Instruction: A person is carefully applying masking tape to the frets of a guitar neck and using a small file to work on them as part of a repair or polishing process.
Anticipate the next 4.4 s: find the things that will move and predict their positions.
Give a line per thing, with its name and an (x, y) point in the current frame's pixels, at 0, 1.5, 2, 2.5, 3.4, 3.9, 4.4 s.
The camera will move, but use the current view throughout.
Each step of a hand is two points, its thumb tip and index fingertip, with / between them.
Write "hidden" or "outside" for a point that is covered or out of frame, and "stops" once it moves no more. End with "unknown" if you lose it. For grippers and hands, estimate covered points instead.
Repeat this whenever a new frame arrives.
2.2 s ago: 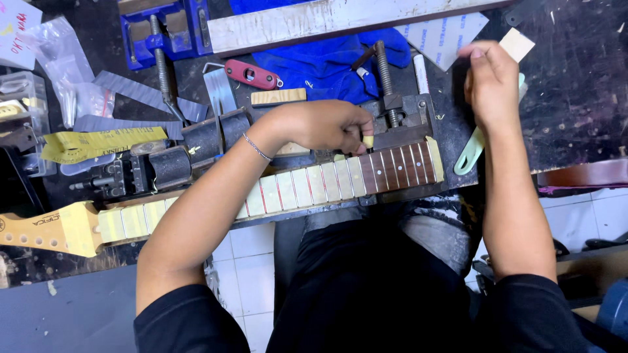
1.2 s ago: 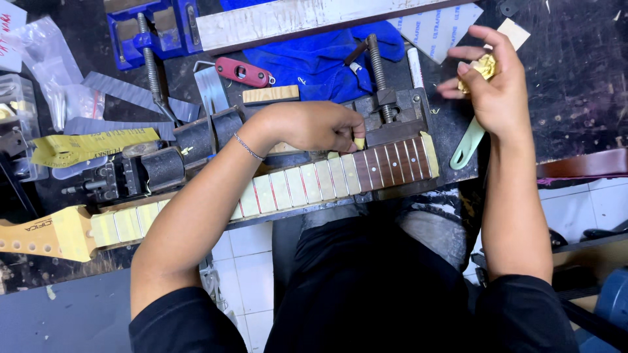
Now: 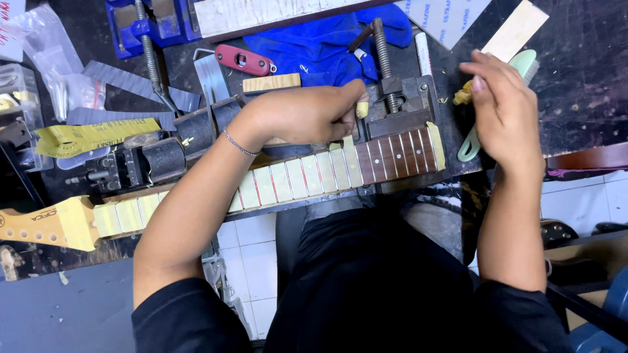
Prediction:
strip of yellow masking tape: (351, 162) (363, 217) (422, 171) (432, 117) (423, 149) (428, 156) (431, 155)
left hand: (349, 131)/(346, 117) (364, 223)/(385, 202) (424, 149)/(435, 130) (423, 114)/(433, 100) (433, 125)/(442, 104) stops
right hand: (479, 79)/(463, 66) (365, 227)/(366, 219) (420, 195)/(431, 176) (441, 175)/(454, 165) (416, 180)/(427, 160) (436, 178)/(432, 173) (441, 178)/(437, 173)

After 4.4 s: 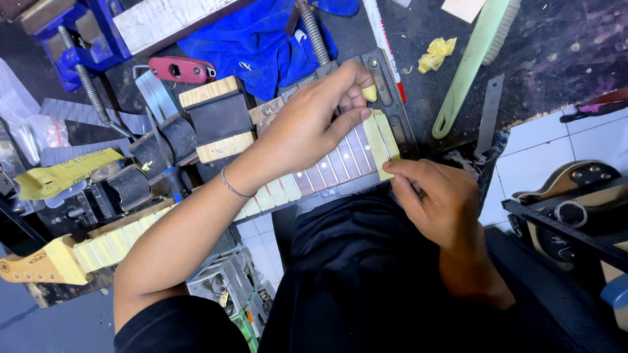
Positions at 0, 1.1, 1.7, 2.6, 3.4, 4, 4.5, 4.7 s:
left hand: (369, 112)/(368, 94) (373, 116)/(369, 95) (377, 130)/(375, 106) (373, 121)/(369, 98) (370, 117)/(367, 97) (368, 115)/(367, 93) (368, 118)/(365, 90) (369, 125)/(373, 96)
right hand: (395, 171)/(389, 167) (388, 176)/(390, 169) (391, 174)/(398, 158) (386, 174)/(384, 189) (388, 167)/(386, 182) stops

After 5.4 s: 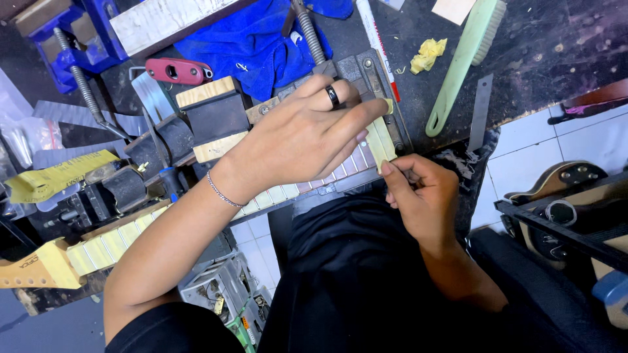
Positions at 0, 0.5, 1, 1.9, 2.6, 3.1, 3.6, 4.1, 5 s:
left hand: (363, 122)/(379, 103) (371, 150)/(390, 130) (382, 165)/(400, 151) (358, 111)/(373, 101) (357, 102)/(361, 79) (354, 101)/(360, 68) (355, 102)/(358, 73) (353, 100)/(355, 73) (348, 104)/(351, 77)
right hand: (384, 164)/(382, 176) (385, 164)/(384, 175) (390, 167)/(389, 186) (386, 161)/(392, 119) (365, 118)/(361, 76) (366, 123)/(357, 74) (370, 133)/(358, 67) (386, 175)/(379, 73) (363, 118)/(356, 48)

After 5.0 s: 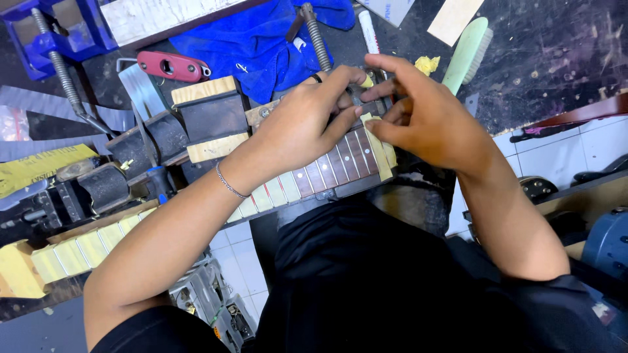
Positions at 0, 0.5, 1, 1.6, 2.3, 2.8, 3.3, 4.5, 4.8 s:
flat metal cutter blade: (471, 105) (471, 105) (471, 105) (471, 105) (471, 105) (469, 133) (401, 146) (394, 141) (397, 151)
right hand: (370, 126)/(367, 59) (384, 174)/(380, 89) (380, 155)/(375, 90) (379, 139)/(373, 85) (419, 185)/(429, 129) (465, 146)/(492, 122) (408, 177)/(416, 147) (403, 175)/(400, 144) (408, 186)/(404, 157)

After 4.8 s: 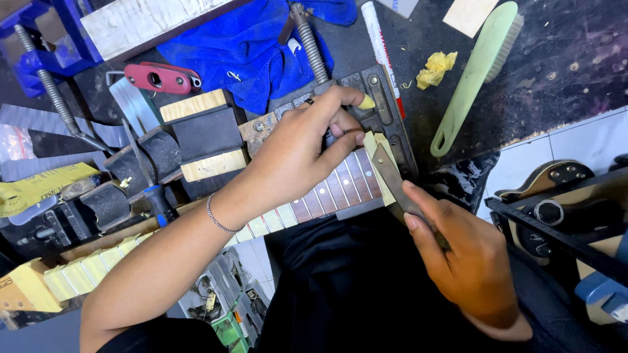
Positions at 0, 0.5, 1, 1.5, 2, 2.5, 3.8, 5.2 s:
flat metal cutter blade: (396, 183) (407, 209) (406, 236) (423, 226) (425, 224) (428, 229) (421, 188) (392, 214)
left hand: (361, 138)/(362, 107) (361, 137)/(364, 108) (373, 152)/(376, 119) (395, 198)/(414, 186) (366, 138)/(374, 108) (324, 88)/(330, 63) (384, 217)/(388, 169) (354, 149)/(370, 111)
right hand: (410, 218)/(406, 187) (421, 245)/(418, 214) (422, 268)/(418, 238) (436, 257)/(437, 228) (436, 257)/(442, 227) (439, 261)/(438, 238) (378, 206)/(424, 164) (396, 256)/(395, 220)

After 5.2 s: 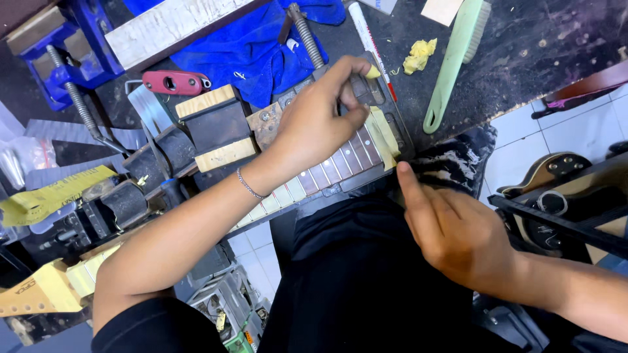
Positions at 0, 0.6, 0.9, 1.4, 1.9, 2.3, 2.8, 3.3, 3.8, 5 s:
flat metal cutter blade: (397, 152) (378, 152) (377, 150) (374, 147) (381, 157) (397, 185) (402, 192) (379, 149) (378, 149) (395, 177)
left hand: (357, 113)/(369, 75) (358, 119)/(362, 82) (357, 119)/(360, 81) (355, 119)/(358, 81) (358, 118)/(359, 82) (360, 118)/(359, 83) (372, 114)/(380, 89) (361, 109)/(359, 79) stops
right hand: (405, 200)/(401, 165) (396, 187)/(378, 160) (397, 186)/(375, 157) (390, 188)/(371, 154) (407, 205)/(381, 170) (421, 231)/(397, 198) (415, 244)/(405, 209) (404, 190)/(378, 160) (403, 189)/(378, 158) (420, 223)/(397, 191)

